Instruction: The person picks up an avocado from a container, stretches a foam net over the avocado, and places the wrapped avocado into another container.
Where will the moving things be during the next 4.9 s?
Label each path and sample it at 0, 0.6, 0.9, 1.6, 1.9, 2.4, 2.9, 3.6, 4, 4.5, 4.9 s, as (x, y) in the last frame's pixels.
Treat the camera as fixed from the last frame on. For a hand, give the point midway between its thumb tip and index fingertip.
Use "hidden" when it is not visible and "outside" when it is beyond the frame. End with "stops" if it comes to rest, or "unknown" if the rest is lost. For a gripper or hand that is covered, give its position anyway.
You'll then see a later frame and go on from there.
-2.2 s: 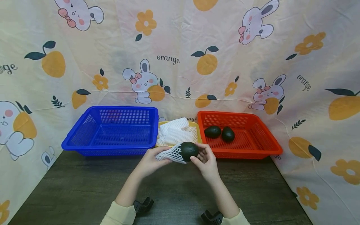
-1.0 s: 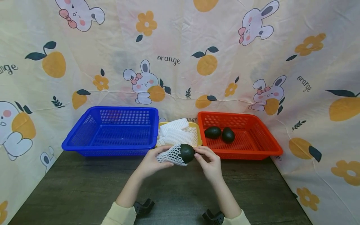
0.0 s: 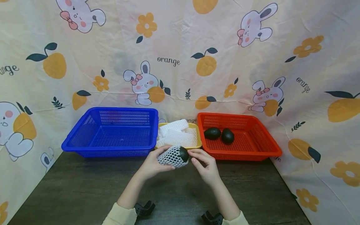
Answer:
white foam net: (171, 157) (172, 158) (173, 158) (175, 159) (176, 159) (178, 161) (181, 156) (181, 155) (181, 154) (181, 154) (181, 150)
left hand: (174, 157) (176, 157) (176, 157) (178, 158) (178, 158) (179, 160) (174, 157) (172, 155) (171, 154) (170, 153) (170, 149)
right hand: (190, 157) (186, 158) (183, 160) (184, 159) (185, 155) (183, 158) (193, 152) stops

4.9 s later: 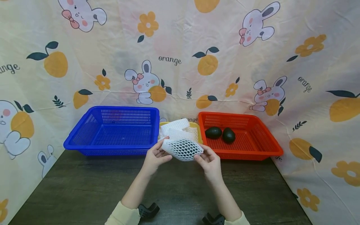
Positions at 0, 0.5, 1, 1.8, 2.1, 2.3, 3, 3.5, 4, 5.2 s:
dark green avocado: (183, 149) (180, 149) (177, 150) (169, 147) (161, 142) (155, 138) (140, 127) (139, 127) (141, 131) (143, 135)
white foam net: (182, 149) (179, 148) (175, 148) (168, 145) (160, 140) (155, 137) (139, 125) (139, 126) (141, 129) (143, 134)
left hand: (171, 148) (175, 149) (173, 150) (164, 145) (156, 141) (151, 137) (135, 123) (135, 125) (139, 128) (142, 135)
right hand: (195, 151) (190, 153) (187, 154) (207, 150) (215, 152) stops

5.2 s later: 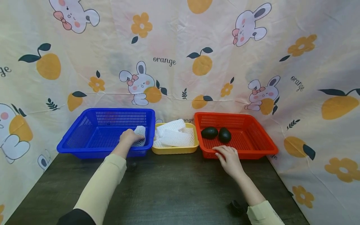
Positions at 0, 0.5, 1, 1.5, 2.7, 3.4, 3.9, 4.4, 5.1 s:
left hand: (137, 136) (137, 136) (138, 136) (137, 136) (148, 145) stops
right hand: (213, 152) (214, 152) (214, 152) (214, 152) (223, 140) (226, 133) (226, 132) (224, 131) (221, 134)

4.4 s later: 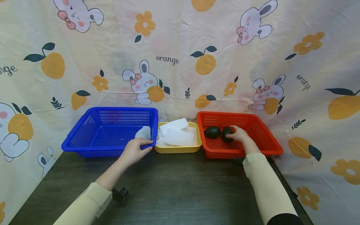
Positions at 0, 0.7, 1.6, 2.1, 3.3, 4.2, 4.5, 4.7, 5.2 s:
dark green avocado: (228, 134) (226, 134) (227, 137) (229, 139) (229, 134) (227, 133) (224, 134) (222, 134) (217, 140)
right hand: (227, 131) (224, 134) (226, 136) (227, 137) (227, 132) (225, 132) (222, 134) (220, 135) (216, 142)

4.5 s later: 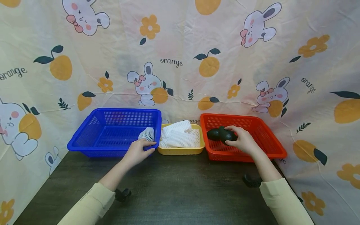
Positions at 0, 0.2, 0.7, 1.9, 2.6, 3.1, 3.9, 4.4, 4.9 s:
dark green avocado: (227, 136) (225, 136) (220, 142) (210, 164) (207, 175) (207, 177) (206, 176) (206, 175) (203, 172)
right hand: (225, 136) (223, 137) (219, 144) (209, 166) (205, 176) (205, 177) (204, 176) (204, 174) (206, 169)

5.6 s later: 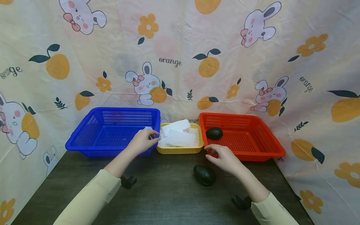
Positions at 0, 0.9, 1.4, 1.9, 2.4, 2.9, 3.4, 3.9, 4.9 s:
left hand: (159, 138) (168, 127) (172, 128) (173, 130) (171, 132) (172, 132) (172, 130) (171, 128) (169, 127)
right hand: (205, 153) (196, 130) (192, 129) (191, 132) (194, 135) (191, 137) (191, 137) (191, 132) (191, 129)

